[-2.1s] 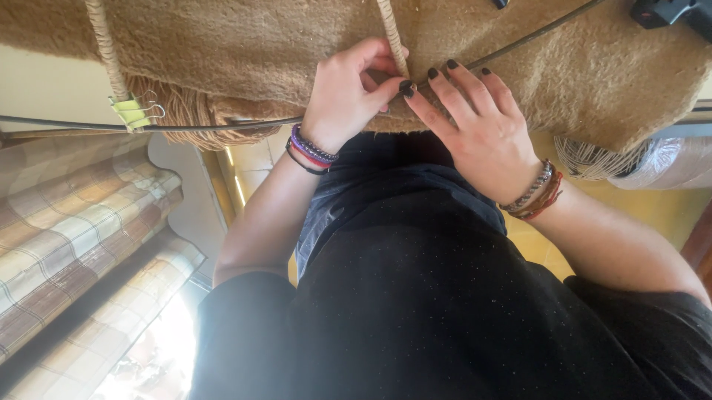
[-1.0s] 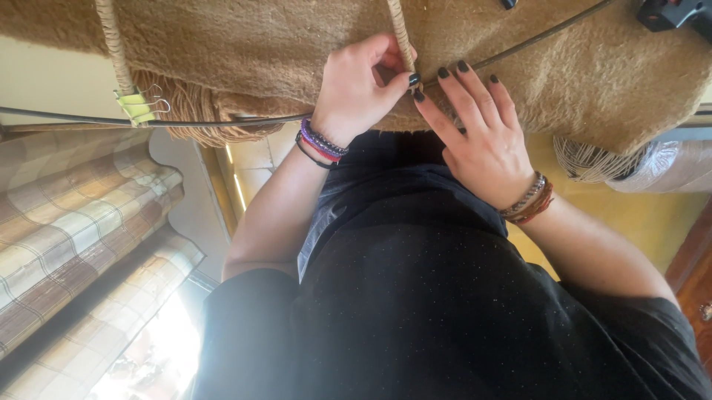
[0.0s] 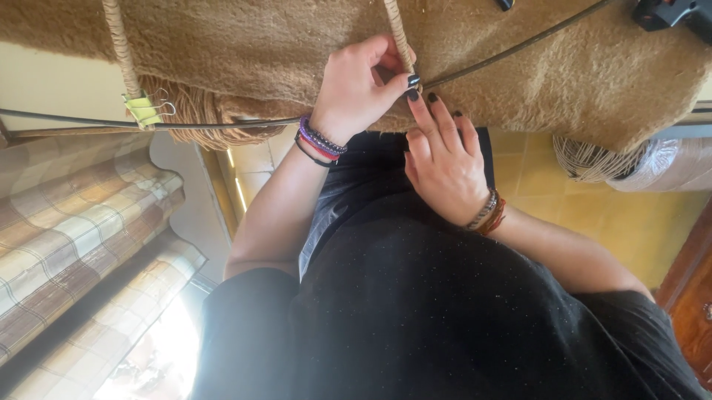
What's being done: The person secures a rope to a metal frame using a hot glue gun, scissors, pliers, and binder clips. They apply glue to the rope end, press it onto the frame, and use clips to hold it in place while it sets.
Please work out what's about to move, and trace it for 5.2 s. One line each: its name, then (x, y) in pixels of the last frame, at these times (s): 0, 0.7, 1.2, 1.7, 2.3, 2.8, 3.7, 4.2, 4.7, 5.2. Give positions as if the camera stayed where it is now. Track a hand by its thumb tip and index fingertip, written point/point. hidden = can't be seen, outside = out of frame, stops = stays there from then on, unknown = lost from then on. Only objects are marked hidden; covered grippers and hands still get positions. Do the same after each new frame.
round metal wire frame with rope-wrapped spokes: (396, 22) (398, 24) (398, 25) (399, 25) (398, 21) (396, 21) outside outside (385, 2) (399, 24)
black binder clip: hidden hidden hidden hidden hidden hidden hidden hidden outside (447, 55)
right hand: (413, 145)/(417, 139) (412, 138)/(418, 153) (409, 149)/(418, 152) (408, 144)/(418, 152) (412, 145)/(418, 149) (413, 144)/(419, 150) (494, 134)/(502, 119) unknown

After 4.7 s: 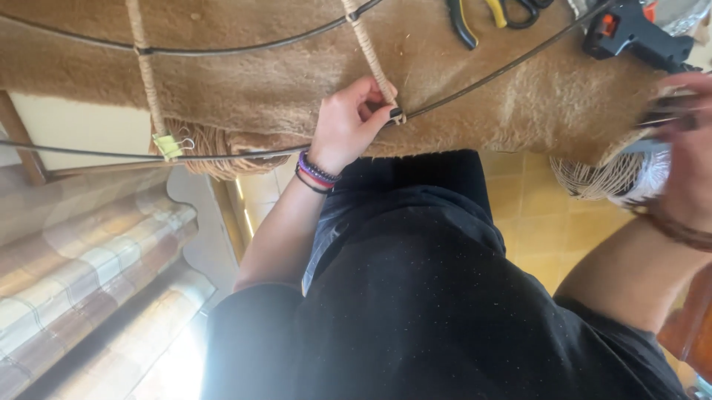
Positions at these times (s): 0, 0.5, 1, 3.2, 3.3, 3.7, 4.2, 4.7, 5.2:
round metal wire frame with rope-wrapped spokes: (365, 47) (377, 63) (379, 69) (336, 4) (326, 6) (255, 29) (338, 18) (351, 8) (352, 4)
black binder clip: (664, 112) (420, 77) (404, 90) (135, 100) stops
black binder clip: hidden hidden hidden outside outside outside outside outside (387, 94)
left hand: (390, 109)/(391, 97) (387, 94)/(384, 101) (393, 118)/(369, 115) (78, 165)/(46, 140) (50, 169)/(18, 142) outside outside (372, 131)/(366, 127) (367, 117)/(348, 121)
right hand: (648, 122)/(647, 114) (439, 79)/(421, 56) (427, 91)/(417, 76) outside outside (587, 31)/(543, 43) (423, 108)/(412, 108) (422, 114)/(411, 120) (363, 120)/(399, 121)

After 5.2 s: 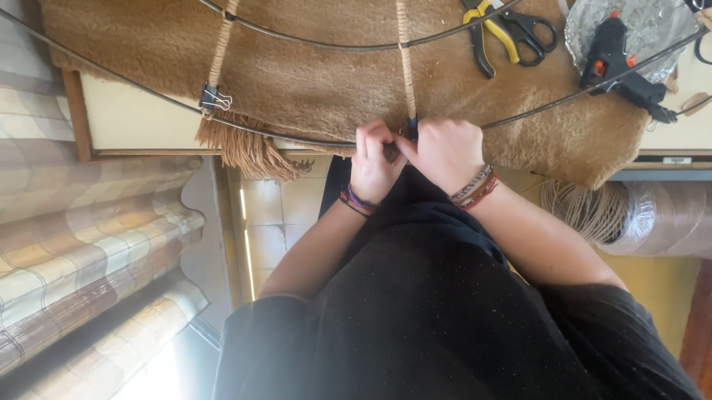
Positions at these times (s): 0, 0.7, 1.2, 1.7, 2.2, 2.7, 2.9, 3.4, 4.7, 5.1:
round metal wire frame with rope-wrapped spokes: (404, 47) (401, 48) (403, 51) (408, 71) (412, 83) (413, 90) stops
black binder clip: (413, 127) (600, 121) (545, 109) stops
yellow and black needle-nose pliers: (482, 22) (482, 22) (482, 22) (482, 22) (482, 22) (482, 22) (482, 22) (482, 22) (490, 61) (515, 100)
left hand: (404, 137)/(390, 137) (421, 143)/(407, 141) (420, 143)/(409, 146) (422, 145)/(400, 143) (418, 146)/(401, 142) (416, 149)/(402, 148) (417, 146)/(406, 144) (419, 143)/(406, 147) (423, 144)/(404, 148) (422, 146)/(410, 141)
right hand: (399, 141)/(430, 145) (595, 132)/(590, 146) (547, 120)/(573, 117) (530, 48)/(548, 44) (422, 136)/(417, 136) (421, 144)/(424, 143) (422, 142)/(425, 143) (454, 116)/(446, 116) (479, 78)/(517, 81) (559, 95)/(553, 86)

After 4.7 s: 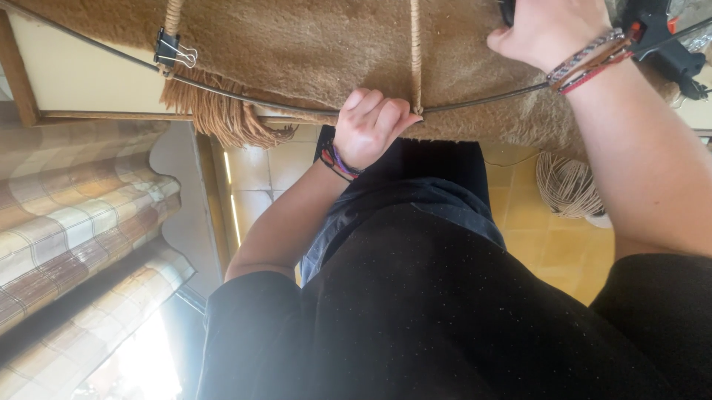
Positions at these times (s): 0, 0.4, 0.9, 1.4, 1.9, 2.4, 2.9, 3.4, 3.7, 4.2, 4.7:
yellow and black needle-nose pliers: (508, 10) (536, 62) (479, 98) (460, 104) (463, 103) (459, 102) (467, 102) (467, 98) stops
right hand: (489, 32)/(533, 38) (583, 58)/(577, 45) (517, 84)/(507, 68) (496, 80)/(498, 90) (491, 79)/(498, 90) (492, 73)/(483, 62) (503, 82)/(503, 85) (496, 79)/(500, 80) (495, 80)/(499, 72) (501, 92)/(505, 87) (497, 88)/(502, 81)

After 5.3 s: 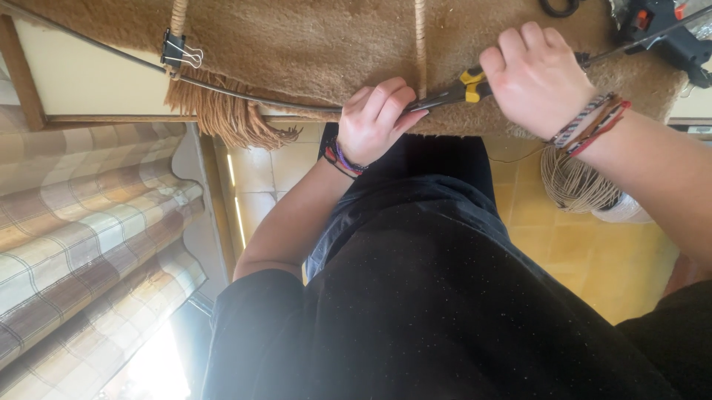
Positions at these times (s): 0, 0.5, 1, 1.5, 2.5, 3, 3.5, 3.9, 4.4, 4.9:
round metal wire frame with rope-wrapped spokes: (421, 44) (422, 44) (421, 41) (421, 38) outside outside (415, 37) (416, 36) stops
yellow and black needle-nose pliers: (472, 86) (470, 92) (469, 88) (541, 14) (489, 7) stops
black and orange hot glue gun: (662, 28) (662, 28) (662, 28) (662, 28) (662, 28) (711, 4) (659, 147) (494, 35) (486, 58) (481, 64)
left hand: (425, 108)/(409, 96) (426, 108)/(408, 96) (428, 108)/(406, 91) (428, 107)/(409, 100) (428, 106)/(406, 106) (429, 103)/(405, 106) (419, 105)/(405, 100) (416, 93)/(413, 100) (412, 90)/(416, 105) (403, 93)/(413, 102)
right hand: (497, 65)/(501, 60) (503, 72)/(504, 77) (504, 64)/(502, 71) (529, 38)/(583, 8) (658, 65)/outside outside (671, 139)/(668, 115) (517, 71)/(513, 40) (518, 95)/(502, 53) (508, 95)/(506, 59)

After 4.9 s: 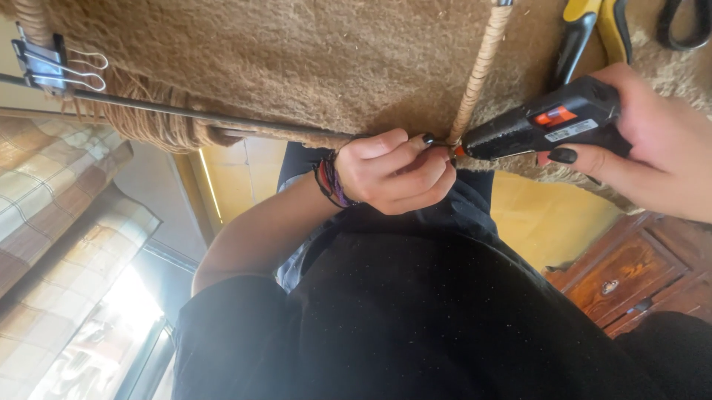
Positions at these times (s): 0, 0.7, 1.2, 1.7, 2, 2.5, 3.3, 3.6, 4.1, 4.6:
round metal wire frame with rope-wrapped spokes: (481, 69) (481, 68) (484, 67) (484, 65) (484, 67) (484, 68) (482, 67) (482, 76) (461, 78) (458, 79)
black and orange hot glue gun: (551, 122) (545, 122) (550, 120) (553, 120) (554, 123) (555, 124) (585, 153) (677, 155) outside outside
left hand: (434, 160)/(444, 167) (420, 172)/(425, 176) (423, 169)/(423, 176) (424, 159)/(417, 176) (430, 152)/(415, 177) (435, 151)/(416, 177) (438, 147)/(414, 173) (456, 160)/(435, 166) (455, 150)/(411, 166) (448, 144)/(411, 162)
right hand: (566, 156)/(579, 93) (563, 152)/(580, 100) (565, 149)/(582, 95) (569, 150)/(585, 99) (570, 153)/(578, 102) (571, 153)/(578, 105) (592, 177)/(595, 125) unknown

